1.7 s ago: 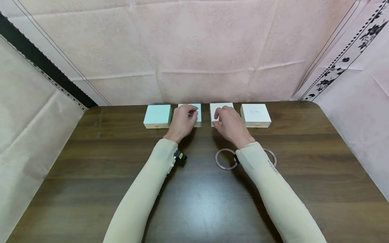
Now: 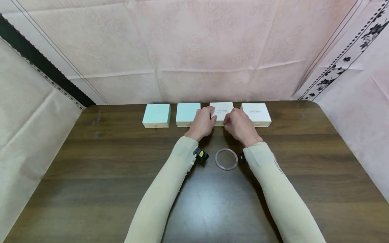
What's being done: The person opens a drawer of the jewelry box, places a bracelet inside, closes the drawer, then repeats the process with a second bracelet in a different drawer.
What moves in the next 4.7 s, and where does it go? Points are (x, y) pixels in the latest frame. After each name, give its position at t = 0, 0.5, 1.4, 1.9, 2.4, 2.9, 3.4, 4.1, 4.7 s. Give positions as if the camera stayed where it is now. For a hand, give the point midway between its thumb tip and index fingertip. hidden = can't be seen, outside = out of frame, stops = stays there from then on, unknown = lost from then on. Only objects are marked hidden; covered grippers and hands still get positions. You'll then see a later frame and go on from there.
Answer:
white jewelry box drawer: (220, 124) (220, 124) (224, 130) (225, 128) (225, 130) stops
left hand: (215, 112) (214, 117) (211, 120) stops

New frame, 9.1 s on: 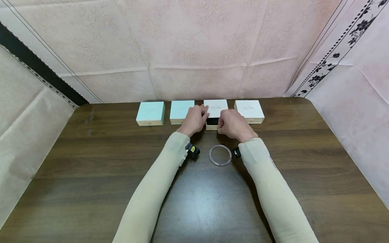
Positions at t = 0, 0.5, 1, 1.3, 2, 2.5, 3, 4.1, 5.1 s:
right hand: (220, 130) (220, 130) (220, 131) (219, 131) (219, 132) (220, 133) (220, 133) (221, 136) (222, 137)

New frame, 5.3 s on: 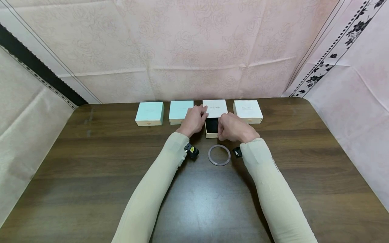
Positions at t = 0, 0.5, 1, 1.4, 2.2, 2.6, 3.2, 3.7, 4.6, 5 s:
right hand: (221, 138) (221, 139) (221, 139) (221, 140) (217, 140) (216, 146) (215, 158) (217, 160) (219, 159) (223, 163)

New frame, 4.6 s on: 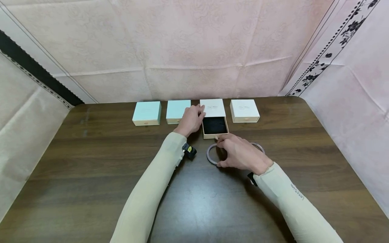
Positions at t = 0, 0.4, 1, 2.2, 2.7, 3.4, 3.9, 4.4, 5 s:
pale lilac bangle bracelet: (218, 154) (218, 153) (217, 148) (217, 136) (217, 133) (216, 130) (215, 128) stops
right hand: (217, 158) (221, 162) (221, 158) (219, 143) (219, 141) (219, 138) (217, 136) (216, 135) (214, 133)

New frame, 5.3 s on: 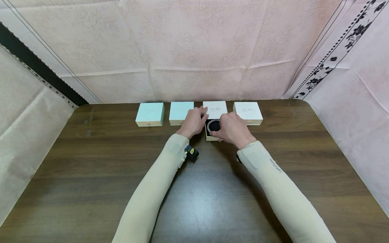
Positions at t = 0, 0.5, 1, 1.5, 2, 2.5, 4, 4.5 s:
right hand: (216, 133) (215, 132) (216, 131) (221, 132) (223, 136) (222, 140) stops

